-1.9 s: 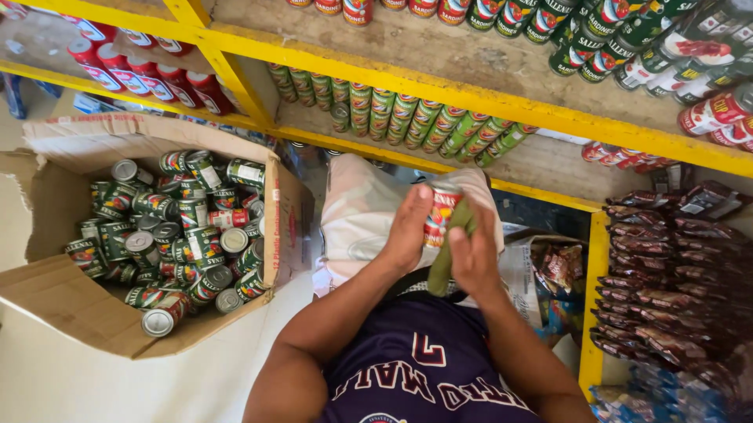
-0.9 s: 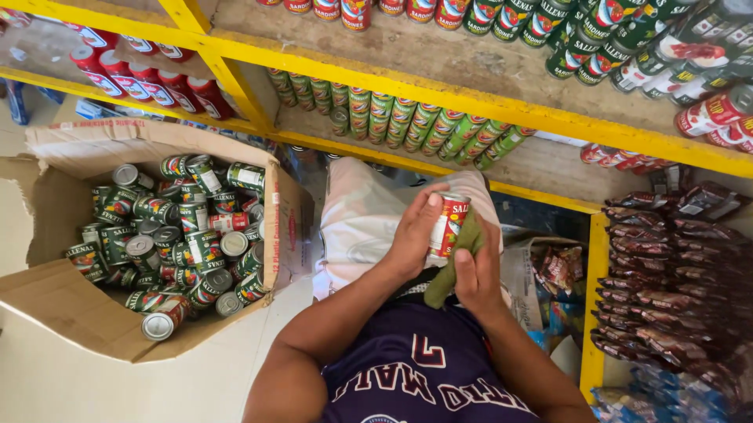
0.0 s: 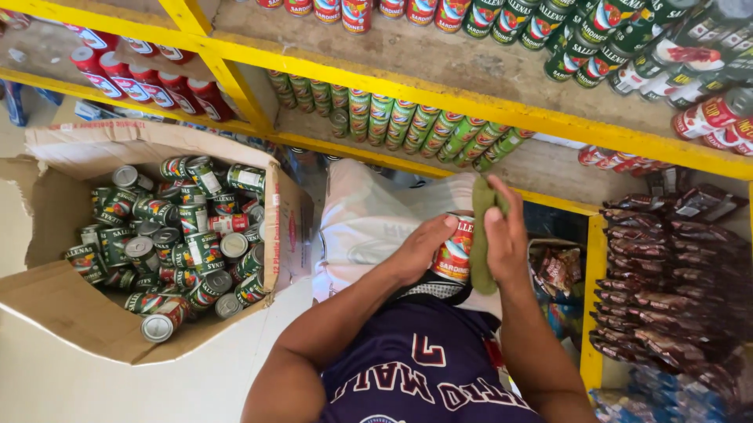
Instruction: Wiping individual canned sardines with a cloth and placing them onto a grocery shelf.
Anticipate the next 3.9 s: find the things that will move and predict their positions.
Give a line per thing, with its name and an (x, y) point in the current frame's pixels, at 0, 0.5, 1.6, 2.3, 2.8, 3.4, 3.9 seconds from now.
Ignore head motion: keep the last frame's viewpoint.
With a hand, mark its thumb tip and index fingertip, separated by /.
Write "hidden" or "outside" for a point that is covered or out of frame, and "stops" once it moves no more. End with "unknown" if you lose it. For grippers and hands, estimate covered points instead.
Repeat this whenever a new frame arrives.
red sardine can: (455, 247) (449, 237) (453, 248) (461, 260) (462, 233) (444, 235) (441, 236)
olive green cloth: (482, 233) (473, 226) (480, 252) (500, 255) (489, 232) (494, 256) (489, 257)
left hand: (457, 217)/(470, 224) (446, 210)/(457, 214) (444, 217)/(452, 246) (453, 233)/(467, 252) (449, 229)/(456, 222) (427, 217)/(441, 234) (424, 220)/(434, 228)
right hand: (489, 212)/(491, 177) (483, 213)/(481, 185) (456, 280)/(476, 227) (480, 268)/(485, 230) (489, 220)/(485, 206) (481, 260)/(477, 233) (481, 263)/(473, 251)

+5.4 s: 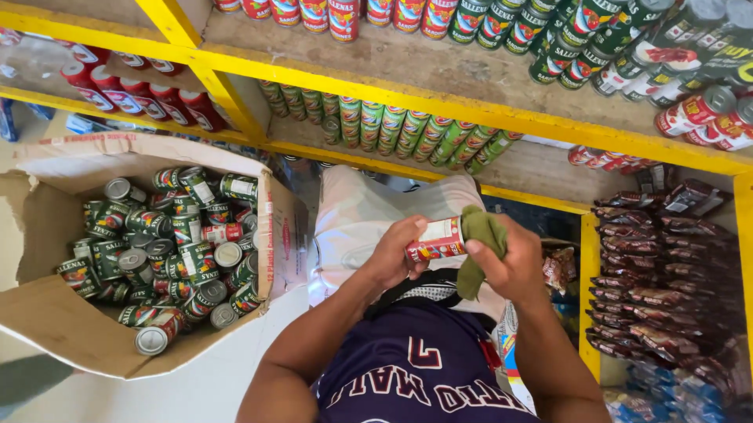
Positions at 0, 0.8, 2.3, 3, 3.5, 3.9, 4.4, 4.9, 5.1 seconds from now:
red sardine can: (437, 240) (420, 209) (447, 243) (440, 239) (455, 214) (452, 255) (464, 246) (446, 239) (437, 220)
olive green cloth: (480, 243) (481, 227) (491, 231) (470, 223) (492, 243) (490, 261) (493, 246) (491, 241) (484, 237)
left hand: (419, 221)/(434, 227) (399, 197)/(421, 216) (435, 236)/(451, 241) (443, 235)/(448, 214) (449, 235)/(440, 196) (442, 229)/(451, 246) (464, 273)/(459, 231) (436, 233)/(438, 222) (428, 220)/(428, 213)
right hand: (469, 243)/(475, 238) (468, 243)/(465, 211) (467, 246)/(478, 205) (472, 213)/(473, 180) (464, 246)/(481, 212) (459, 281)/(472, 238) (491, 248)/(474, 221) (485, 250)/(469, 221) (515, 234)/(469, 233)

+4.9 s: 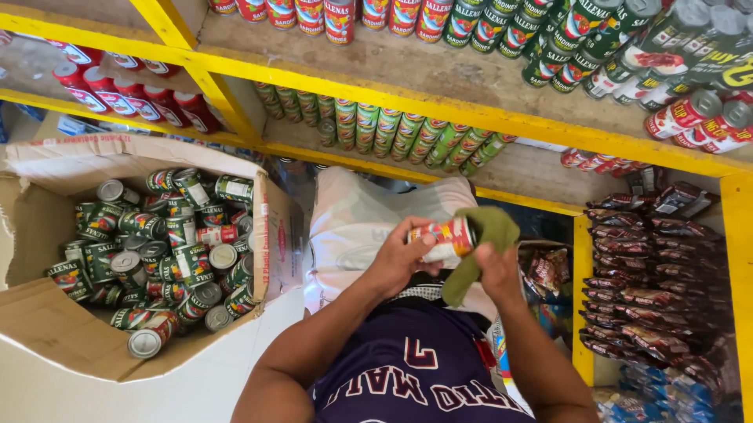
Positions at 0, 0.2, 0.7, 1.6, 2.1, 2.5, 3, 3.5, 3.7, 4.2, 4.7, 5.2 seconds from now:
red sardine can: (441, 240) (432, 221) (421, 228) (430, 210) (417, 189) (436, 241) (439, 234) (421, 202) (437, 217) (439, 226) (434, 228) (426, 224)
olive green cloth: (486, 241) (479, 237) (443, 251) (460, 212) (471, 248) (463, 231) (472, 216) (443, 243) (469, 211) (475, 191) (438, 173) (427, 212)
left hand: (432, 234)/(433, 223) (423, 221)/(423, 214) (416, 210)/(424, 205) (420, 187)/(434, 189) (387, 163)/(431, 169) (435, 216)/(452, 197) (426, 201)/(444, 198) (392, 172)/(424, 165) (429, 191)/(444, 181) (424, 195)/(445, 188) (421, 197)/(438, 194) (418, 202)/(434, 197)
right hand: (480, 250)/(464, 221) (509, 234)/(464, 233) (447, 240)/(437, 230) (454, 206)/(464, 185) (468, 249)/(484, 222) (463, 213)/(472, 198) (477, 196)/(476, 192) (441, 229)/(449, 216) (462, 194)/(470, 185) (478, 170)/(476, 170) (434, 209)/(435, 169) (428, 219)/(424, 189)

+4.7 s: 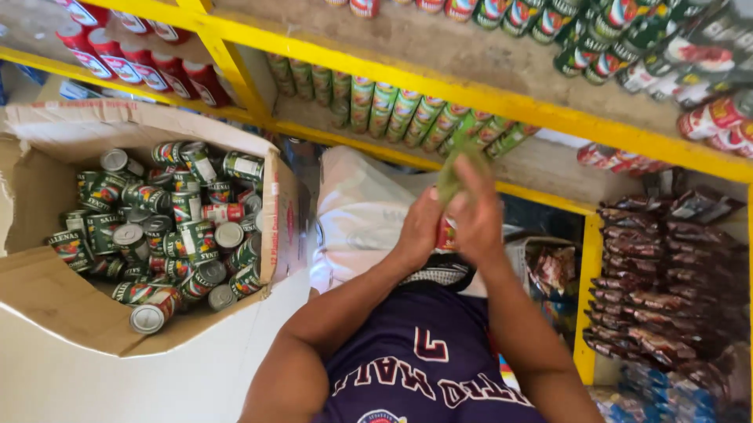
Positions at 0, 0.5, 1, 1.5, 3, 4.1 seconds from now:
red sardine can: (447, 226) (438, 222) (431, 209) (432, 198) (428, 216) (450, 230)
olive green cloth: (456, 170) (441, 209) (445, 199) (439, 209) (476, 247) (489, 230)
left hand: (437, 194)/(453, 191) (431, 198)/(447, 194) (423, 188)/(445, 184) (408, 172)/(428, 175) (424, 215)/(424, 199) (459, 249)/(444, 199)
right hand: (450, 206)/(453, 165) (442, 216)/(440, 185) (428, 220)/(437, 181) (425, 221)/(432, 190) (466, 234)/(469, 226) (492, 217)/(485, 197)

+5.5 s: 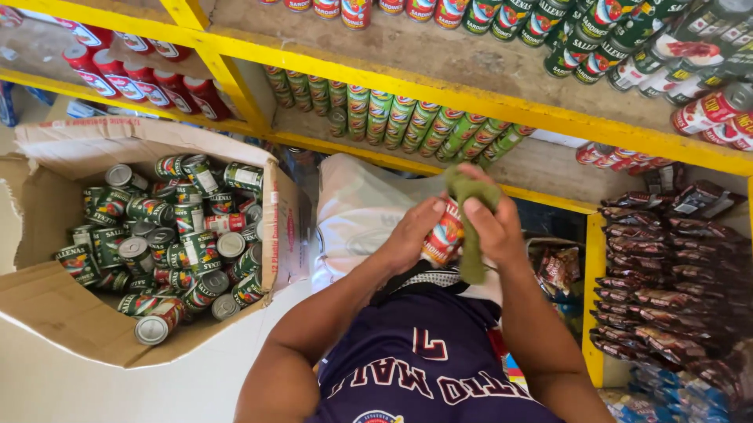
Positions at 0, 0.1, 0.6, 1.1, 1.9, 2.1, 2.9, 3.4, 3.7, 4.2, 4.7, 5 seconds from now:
red sardine can: (445, 233) (432, 239) (452, 222) (450, 226) (449, 244) (449, 242) (442, 200) (444, 205) (445, 226) (441, 227) (427, 202) (447, 232)
olive green cloth: (472, 217) (468, 234) (476, 233) (482, 233) (486, 239) (487, 235) (447, 237) (457, 229) (468, 220) (466, 227) (445, 243) (476, 214)
left hand: (439, 204)/(447, 218) (434, 202)/(447, 220) (455, 230)/(443, 206) (453, 225)/(451, 212) (443, 233)/(456, 223) (449, 236)/(458, 236) (431, 187)/(444, 173) (441, 194)/(445, 174) (437, 197)/(446, 186) (441, 206)/(440, 191) (429, 187)/(432, 182) (433, 200)/(452, 194)
right hand: (463, 210)/(460, 173) (450, 234)/(447, 197) (470, 208)/(464, 197) (468, 224)/(467, 206) (466, 249)/(467, 219) (466, 240)/(459, 209) (450, 232)/(459, 201) (442, 226)/(465, 180) (475, 194)/(459, 178) (472, 214)/(474, 176) (447, 228)/(456, 192) (481, 188)/(482, 163)

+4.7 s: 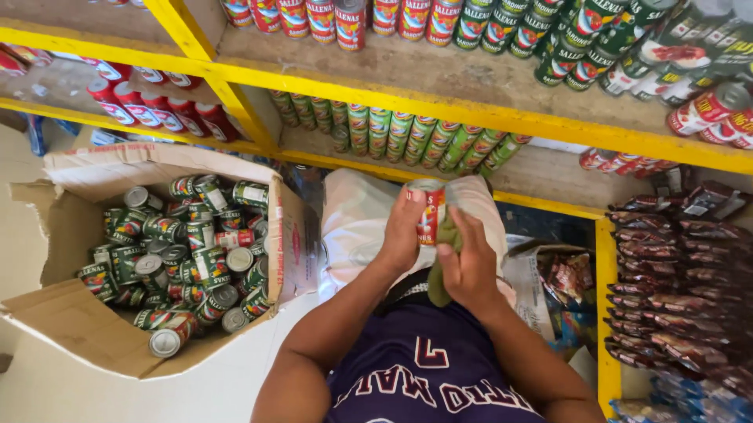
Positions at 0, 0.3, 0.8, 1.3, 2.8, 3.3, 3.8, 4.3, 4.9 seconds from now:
red sardine can: (427, 213) (447, 242) (429, 194) (421, 190) (429, 201) (426, 184) (426, 185) (430, 189) (426, 193)
olive green cloth: (445, 253) (475, 223) (451, 247) (449, 227) (462, 235) (465, 245) (451, 229) (446, 237) (457, 227)
left hand: (428, 198)/(431, 193) (431, 211)/(451, 204) (403, 163)/(441, 176) (415, 179)/(422, 174) (424, 200)/(412, 177) (408, 174)/(425, 168) (419, 180)/(420, 170) (423, 183)/(418, 173) (423, 188)/(414, 175)
right hand: (446, 237)/(454, 202) (478, 197)/(479, 174) (430, 267)/(451, 243) (439, 236)/(447, 220) (452, 236)/(465, 225) (450, 254)/(476, 236) (443, 232)/(453, 219) (438, 236)/(449, 225) (448, 223)/(461, 211)

